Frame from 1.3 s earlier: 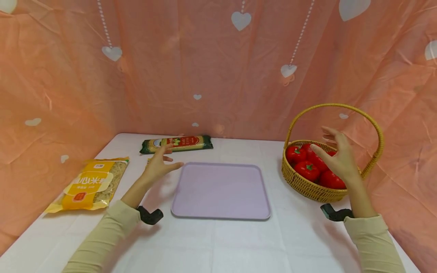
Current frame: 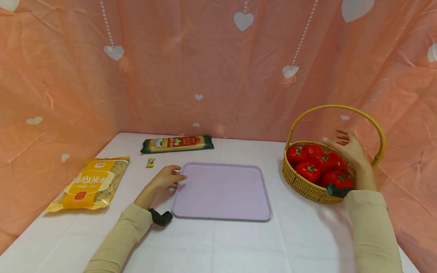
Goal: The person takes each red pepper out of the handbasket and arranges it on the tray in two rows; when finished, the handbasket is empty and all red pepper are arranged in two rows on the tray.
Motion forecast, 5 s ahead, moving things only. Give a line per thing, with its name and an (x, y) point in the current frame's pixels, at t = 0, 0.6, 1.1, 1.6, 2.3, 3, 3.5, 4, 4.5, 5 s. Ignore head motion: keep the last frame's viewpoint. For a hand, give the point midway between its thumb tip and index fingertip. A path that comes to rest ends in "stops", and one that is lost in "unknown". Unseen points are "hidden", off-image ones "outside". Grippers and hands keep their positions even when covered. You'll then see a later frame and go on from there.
red bell pepper: (325, 162) (325, 162) (325, 162) (324, 161) (325, 159) (319, 147) (289, 145) (250, 146) (226, 148) (207, 154)
right hand: (330, 134) (326, 139) (320, 148) (317, 159) (319, 157) (317, 138) (287, 137) (247, 139) (221, 141) (202, 147)

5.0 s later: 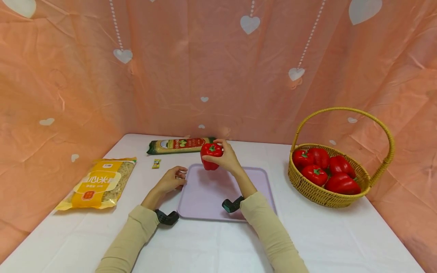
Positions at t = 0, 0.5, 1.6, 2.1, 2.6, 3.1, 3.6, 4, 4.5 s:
red bell pepper: (212, 155) (205, 161) stops
right hand: (207, 148) (200, 154) (201, 158) (200, 159) (200, 159) (206, 152) (237, 138) (280, 133) (310, 129)

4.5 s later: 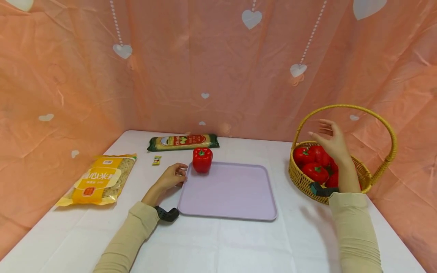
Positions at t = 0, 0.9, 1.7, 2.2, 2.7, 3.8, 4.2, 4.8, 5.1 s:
red bell pepper: (320, 155) (320, 155) (319, 154) (319, 155) (321, 151) (305, 131) (279, 134) (241, 148) (234, 154)
right hand: (312, 126) (320, 135) (318, 149) (319, 150) (321, 147) (301, 129) (276, 132) (237, 147) (231, 154)

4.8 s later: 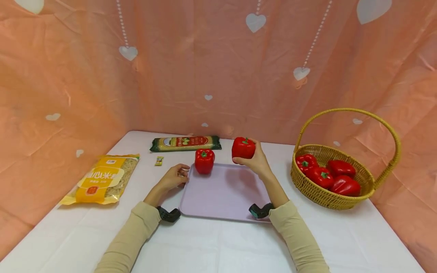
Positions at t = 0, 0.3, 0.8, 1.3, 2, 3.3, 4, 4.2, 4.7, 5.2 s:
red bell pepper: (244, 149) (236, 156) (237, 161) (236, 162) (234, 164) (234, 165) (232, 163) stops
right hand: (239, 149) (233, 156) (234, 160) (233, 161) (232, 164) (235, 166) (233, 164) stops

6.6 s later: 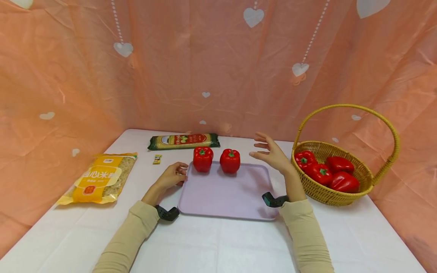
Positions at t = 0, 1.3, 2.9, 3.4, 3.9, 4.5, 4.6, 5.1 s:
red bell pepper: (339, 165) (339, 165) hidden (339, 162) (330, 153) (317, 141) (308, 141) (279, 145)
right hand: (250, 143) (345, 127) unknown

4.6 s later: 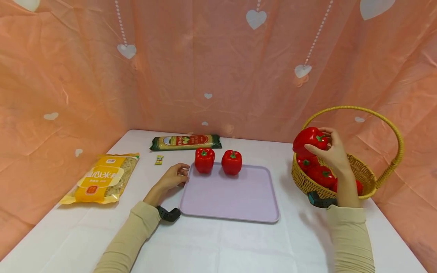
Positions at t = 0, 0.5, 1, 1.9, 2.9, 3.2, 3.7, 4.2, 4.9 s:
red bell pepper: (311, 143) (281, 146) (270, 152) (265, 160) (261, 163) stops
right hand: (311, 137) (279, 140) (267, 147) (262, 156) (258, 160) (258, 159) (258, 158) (263, 154) (290, 140)

